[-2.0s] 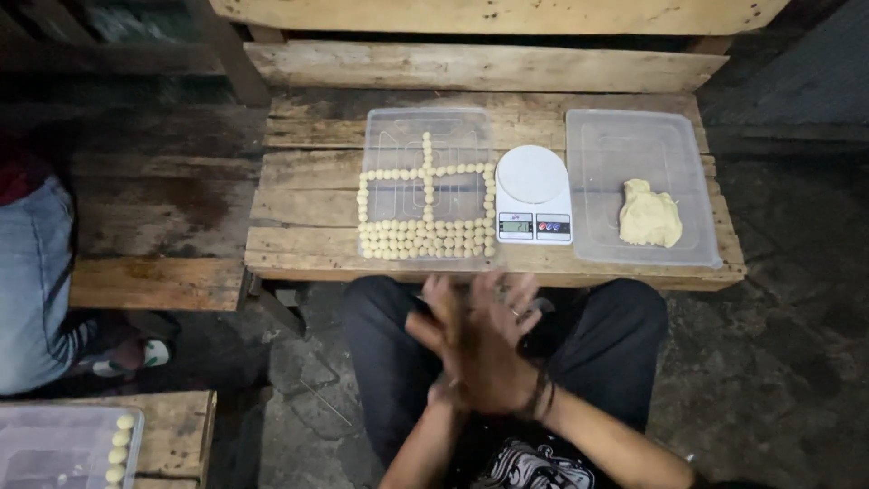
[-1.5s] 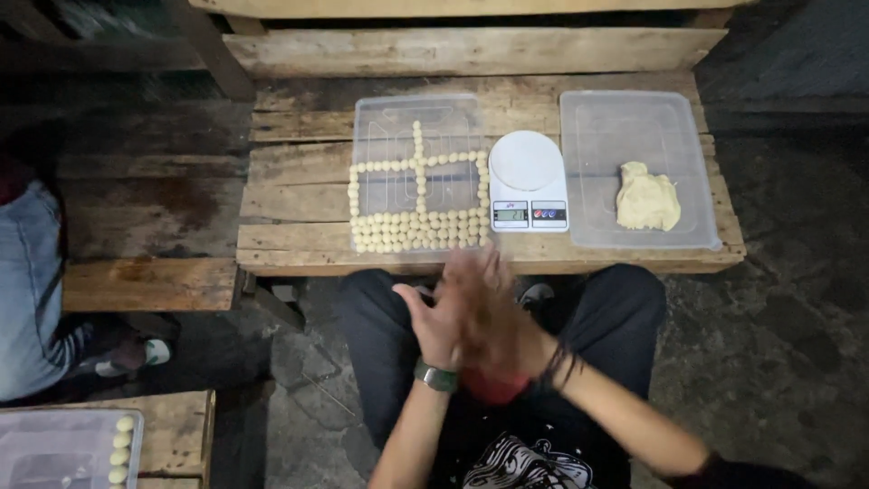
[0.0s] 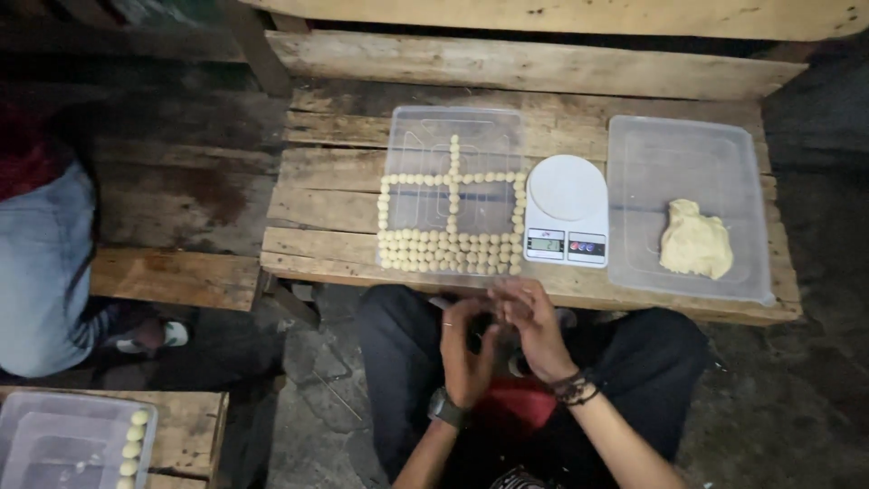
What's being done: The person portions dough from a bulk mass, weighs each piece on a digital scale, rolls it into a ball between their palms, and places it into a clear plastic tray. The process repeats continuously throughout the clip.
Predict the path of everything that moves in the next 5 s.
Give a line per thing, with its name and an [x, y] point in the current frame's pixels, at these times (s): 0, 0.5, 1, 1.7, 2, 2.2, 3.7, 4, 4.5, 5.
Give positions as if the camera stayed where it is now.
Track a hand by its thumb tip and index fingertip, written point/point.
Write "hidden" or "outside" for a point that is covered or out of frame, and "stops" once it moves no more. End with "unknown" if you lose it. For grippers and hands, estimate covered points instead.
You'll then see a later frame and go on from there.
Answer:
small dough ball: hidden hidden hidden hidden hidden hidden [576, 176] [562, 183] stops
left hand: [490, 325]/[480, 306] [471, 239]/[467, 234] [441, 131]/[447, 126] [465, 133]/[465, 115] [501, 322]/[509, 317] [480, 367]/[482, 359] [474, 348]/[478, 343] stops
right hand: [504, 306]/[503, 290] [547, 273]/[529, 264] [661, 304]/[648, 303] [700, 254]/[700, 260] [663, 213]/[691, 203] [684, 212]/[678, 197] [577, 180]/[575, 177] [565, 177]/[567, 182] [585, 192]/[582, 174] [667, 209]/[681, 204]

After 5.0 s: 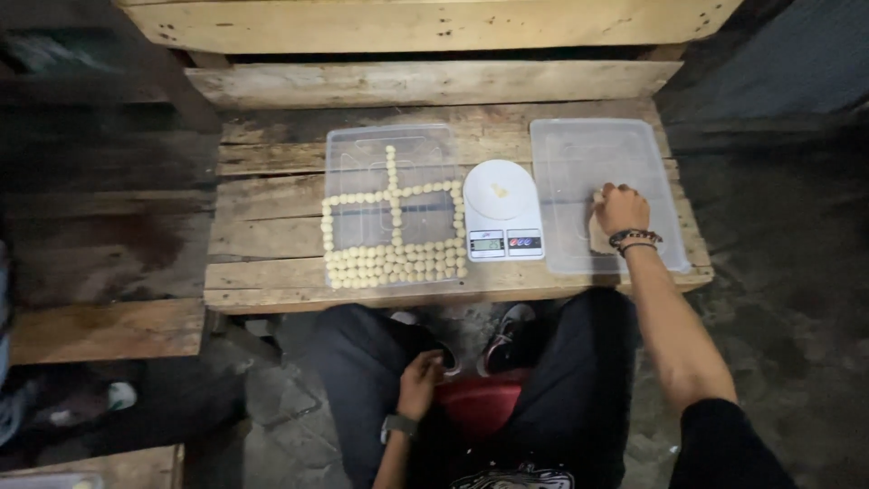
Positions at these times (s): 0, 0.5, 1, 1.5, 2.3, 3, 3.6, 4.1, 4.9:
small dough ball: [498, 190] [498, 190] [498, 190] [498, 190] [503, 194] [495, 225] hidden hidden hidden
left hand: [439, 360]/[444, 353] [440, 359]/[443, 352] [441, 360]/[445, 352] [442, 360]/[445, 352] [448, 357]/[456, 348] [458, 318]/[462, 305] [440, 327]/[483, 272] [424, 399]/[482, 310] [397, 346]/[453, 309]
right hand: [598, 204]/[608, 198] [608, 204]/[612, 196] [625, 184]/[616, 186] [530, 178]/[526, 182] [509, 194]/[503, 196] [499, 237]/[493, 214] [435, 353]/[434, 283] [422, 450]/[408, 365] [426, 468]/[392, 389]

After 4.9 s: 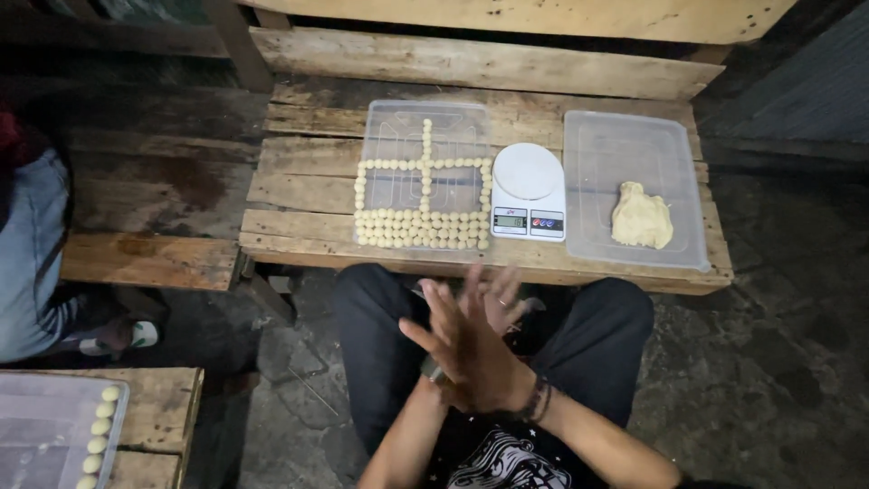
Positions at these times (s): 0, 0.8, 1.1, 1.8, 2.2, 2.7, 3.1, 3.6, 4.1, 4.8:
small dough ball: hidden [496, 295] [487, 289] [432, 159] [413, 114] [418, 121] [419, 120] [425, 114] stops
small dough ball: hidden hidden hidden hidden hidden hidden hidden hidden [638, 190] [607, 197]
left hand: [414, 289]/[471, 262] [429, 275]/[502, 257] [433, 269]/[493, 249] [429, 182]/[428, 181] [409, 121]/[418, 115] [406, 121]/[420, 111] [407, 122]/[413, 121] [452, 286]/[457, 282] [428, 317]/[431, 314] [456, 308]/[460, 304]
right hand: [431, 391]/[408, 315] [532, 280]/[491, 237] [482, 298]/[483, 277] [495, 307]/[496, 293] [475, 349]/[477, 344] [478, 345]/[477, 341] [487, 331]/[486, 333] [617, 193]/[636, 184] [629, 187]/[638, 199] [603, 205]/[603, 197]

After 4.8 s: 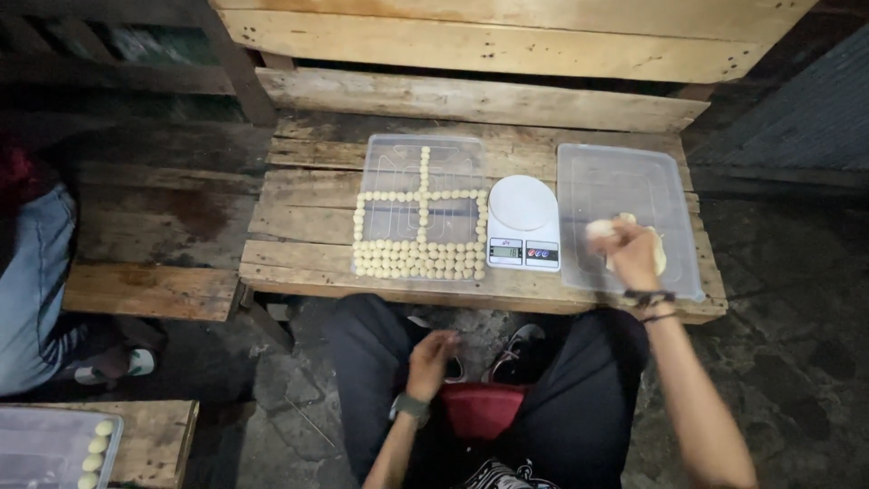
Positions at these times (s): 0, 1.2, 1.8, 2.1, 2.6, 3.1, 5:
small dough ball: [599, 230] hidden [525, 239] [518, 202] [511, 199] [497, 205] hidden
left hand: [454, 337]/[458, 333] [488, 321]/[491, 315] [462, 315]/[468, 307] [431, 349]/[439, 344] [432, 343]/[441, 343] [425, 333]/[438, 330] [414, 306]/[478, 275]
right hand: [596, 237]/[596, 230] [499, 310]/[479, 280] [525, 238]/[523, 238] [532, 207]/[513, 195] [538, 181]/[521, 173] [501, 210]/[496, 210] [425, 426]/[407, 364]

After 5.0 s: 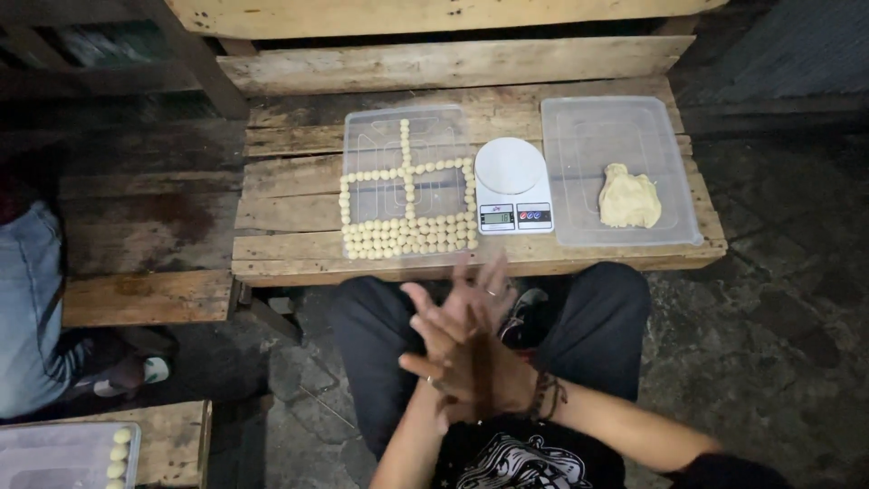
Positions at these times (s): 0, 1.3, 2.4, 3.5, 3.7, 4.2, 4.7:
left hand: [409, 287]/[471, 248] [442, 299]/[445, 287] [393, 128]/[400, 114] [458, 328]/[462, 325] [443, 320]/[447, 319] stops
right hand: [433, 404]/[408, 345] [504, 297]/[504, 280] [482, 349]/[483, 341] [604, 178]/[622, 166] [618, 174]/[621, 168] [625, 169]/[631, 169] [632, 173]/[640, 177]

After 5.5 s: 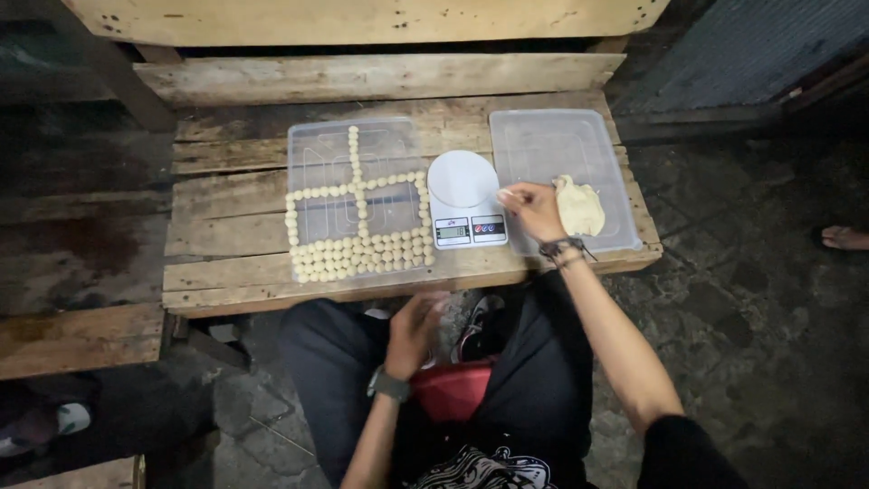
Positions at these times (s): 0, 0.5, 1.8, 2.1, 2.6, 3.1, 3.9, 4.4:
small dough piece: [505, 194] [464, 177] [464, 183] [468, 182] [465, 183] [465, 179] [511, 187] hidden
left hand: [439, 303]/[443, 294] [383, 353]/[387, 345] [375, 348]/[380, 343] [375, 349]/[380, 343] [376, 350]/[379, 343] [374, 349]/[380, 344] [374, 350]/[378, 344] [407, 273]/[439, 253]
right hand: [499, 195]/[500, 191] [477, 184]/[463, 181] [535, 169]/[528, 166] [467, 183]/[464, 183] [474, 182]/[470, 180] [474, 188]/[466, 175] [512, 186]/[503, 187] [436, 298]/[438, 299]

